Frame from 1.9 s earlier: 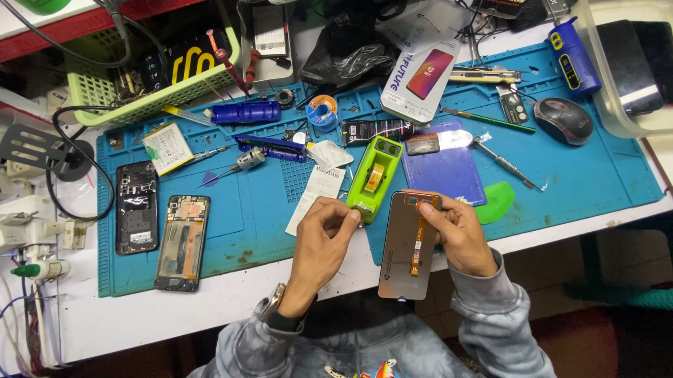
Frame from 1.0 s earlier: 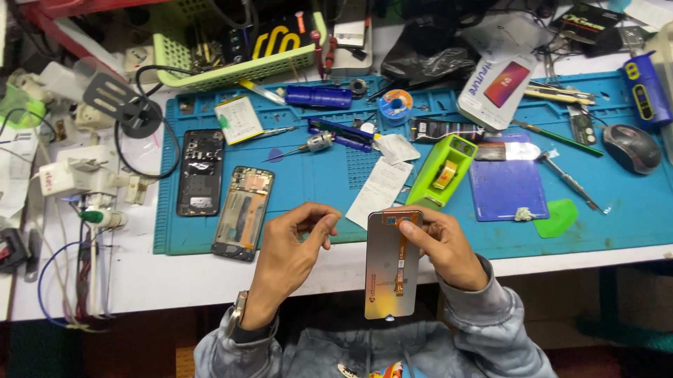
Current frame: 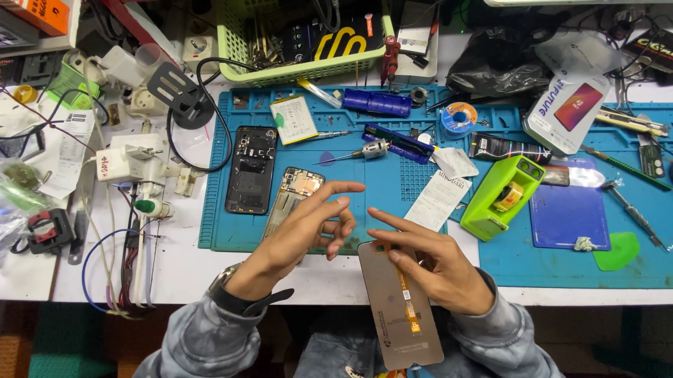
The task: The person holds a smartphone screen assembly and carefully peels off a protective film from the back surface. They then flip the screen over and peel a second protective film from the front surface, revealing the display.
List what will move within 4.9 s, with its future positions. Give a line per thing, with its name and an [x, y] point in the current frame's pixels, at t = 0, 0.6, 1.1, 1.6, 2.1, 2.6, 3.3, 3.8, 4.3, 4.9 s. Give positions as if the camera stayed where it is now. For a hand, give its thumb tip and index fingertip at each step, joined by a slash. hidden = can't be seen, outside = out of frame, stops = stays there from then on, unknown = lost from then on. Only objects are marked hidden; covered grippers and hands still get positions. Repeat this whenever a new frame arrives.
smartphone screen assembly with orange flex cable: [400, 305] [402, 295] [407, 299] [409, 296] [406, 306] [389, 338] [392, 358] [394, 361] [393, 357] [391, 351]
strip of clear adhesive tape: [364, 213] [367, 205] [365, 210] [372, 207] [370, 218] [368, 257] [385, 287] [391, 293] stops
left hand: [348, 199]/[366, 191] [357, 194]/[372, 190] [352, 189]/[362, 189] [354, 229]/[364, 197] [361, 223]/[367, 222] [363, 267]/[370, 261] [382, 297]/[386, 288] stops
right hand: [390, 253]/[369, 233] [394, 247]/[372, 223] [397, 249]/[375, 227] [403, 244]/[384, 216] [397, 250]/[376, 222] [388, 295]/[381, 251] [392, 319]/[384, 263] [414, 298]/[397, 288] [411, 293]/[400, 291] [406, 295]/[401, 295]

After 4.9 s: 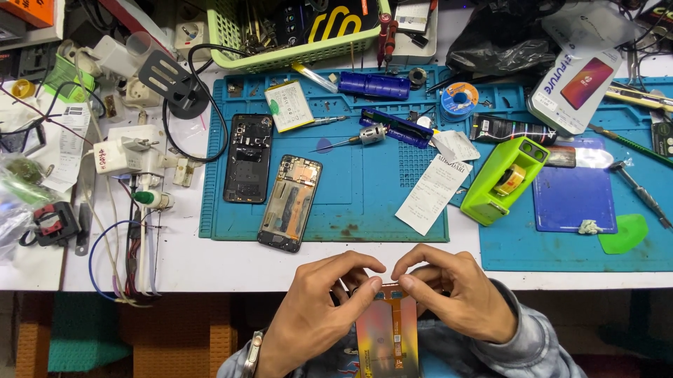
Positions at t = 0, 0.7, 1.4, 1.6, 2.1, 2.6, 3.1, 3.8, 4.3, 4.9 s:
smartphone screen assembly with orange flex cable: [386, 336] [386, 340] [389, 342] [390, 342] [392, 345] stops
strip of clear adhesive tape: [388, 277] [386, 282] [388, 283] [390, 284] [391, 285] [391, 288] stops
left hand: [377, 281]/[385, 272] [378, 285]/[380, 283] [382, 286]/[382, 285] [383, 288]/[382, 286] [379, 283]/[381, 289] stops
right hand: [401, 280]/[397, 281] [397, 281]/[399, 283] [399, 283]/[401, 285] [401, 284]/[403, 286] [405, 285]/[407, 286] stops

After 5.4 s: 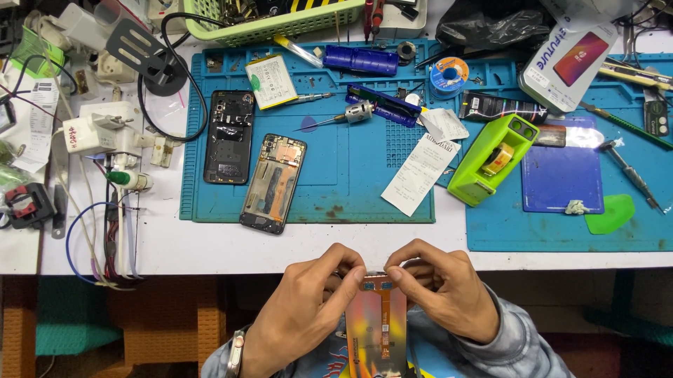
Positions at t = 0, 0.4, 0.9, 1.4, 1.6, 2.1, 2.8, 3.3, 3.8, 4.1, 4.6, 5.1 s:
strip of clear adhesive tape: [375, 272] [374, 272] [376, 273] [378, 274] [379, 274] [378, 275] [378, 279] [383, 289] stops
left hand: [361, 274]/[362, 275] [361, 273]/[361, 274] [363, 275]/[362, 274] [366, 276]/[364, 275] [367, 277]/[365, 275] [366, 278]/[363, 278] [364, 285]/[361, 282] [368, 294]/[365, 291] [367, 294]/[367, 294] [364, 291]/[363, 289] stops
right hand: [389, 272]/[390, 273] [390, 273]/[389, 272] [391, 272]/[390, 273] [393, 272]/[391, 274] [393, 273]/[392, 275] [393, 275]/[390, 276] [393, 281]/[395, 279] [400, 292]/[398, 288] [399, 292]/[396, 288] [399, 288]/[395, 285] [399, 289]/[392, 280] [401, 287]/[388, 280]

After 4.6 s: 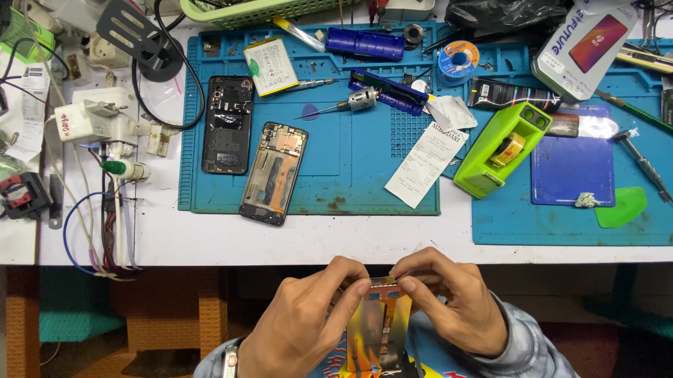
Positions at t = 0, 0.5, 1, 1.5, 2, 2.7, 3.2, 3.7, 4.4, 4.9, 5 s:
smartphone screen assembly with orange flex cable: [377, 331] [377, 330] [378, 330] [378, 329] [376, 328] [375, 327] [376, 328] [375, 325] [373, 319] stops
left hand: [366, 286]/[363, 283] [369, 288]/[366, 282] [370, 286]/[367, 282] [368, 284]/[365, 279] [367, 284]/[364, 280] [365, 285]/[364, 279] [366, 284]/[364, 283] [368, 286]/[366, 279] [365, 288]/[361, 275] [362, 292]/[362, 273] [366, 295]/[367, 265]

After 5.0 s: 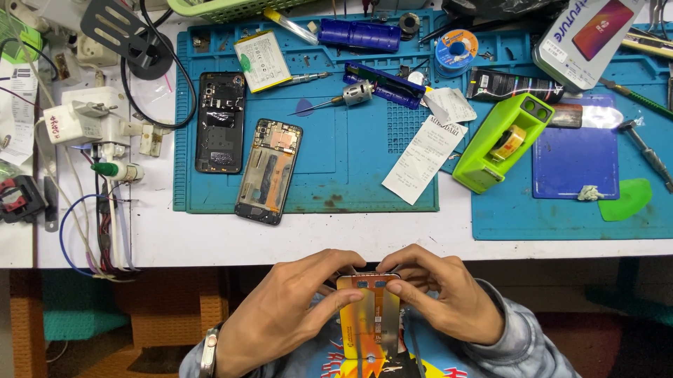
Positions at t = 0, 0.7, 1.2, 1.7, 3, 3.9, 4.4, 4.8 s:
left hand: [362, 297]/[363, 266] [376, 282]/[381, 274] [367, 296]/[372, 279] [361, 257]/[361, 270] [369, 265]/[364, 276] [367, 272]/[365, 272] stops
right hand: [389, 284]/[382, 270] [387, 283]/[377, 279] [377, 294]/[366, 286] [369, 300]/[359, 280] [367, 306]/[354, 279] [365, 304]/[354, 277] [366, 304]/[355, 277] [365, 303]/[357, 283]

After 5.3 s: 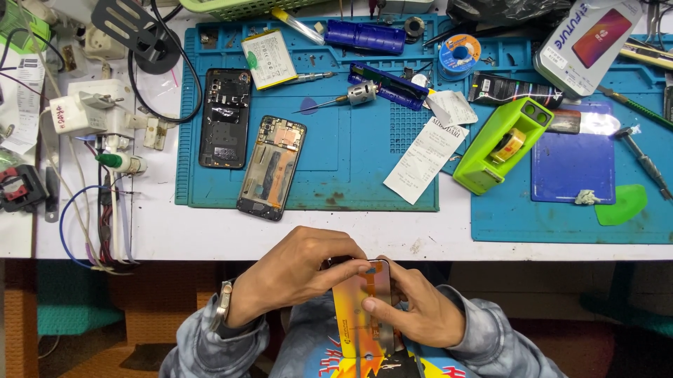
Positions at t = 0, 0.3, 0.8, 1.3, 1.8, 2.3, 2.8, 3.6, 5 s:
smartphone screen assembly with orange flex cable: [363, 310] [363, 310] [365, 310] [365, 311] [366, 310] [367, 309] [367, 309] [371, 305] [478, 276]
left hand: [368, 270]/[366, 264] [369, 272]/[367, 266] [365, 266]/[369, 269] [375, 271]/[363, 270] [376, 282]/[358, 266] [369, 268]/[364, 265] [367, 265]/[364, 265] [372, 262]/[369, 257] [507, 160]/[496, 173]
right hand: [365, 298]/[359, 284] [367, 295]/[366, 290] [367, 294]/[362, 285] [368, 297]/[365, 288] [369, 294]/[375, 293] [369, 294]/[365, 287] [370, 286]/[370, 286] [373, 272]/[368, 278] [502, 254]/[488, 243]

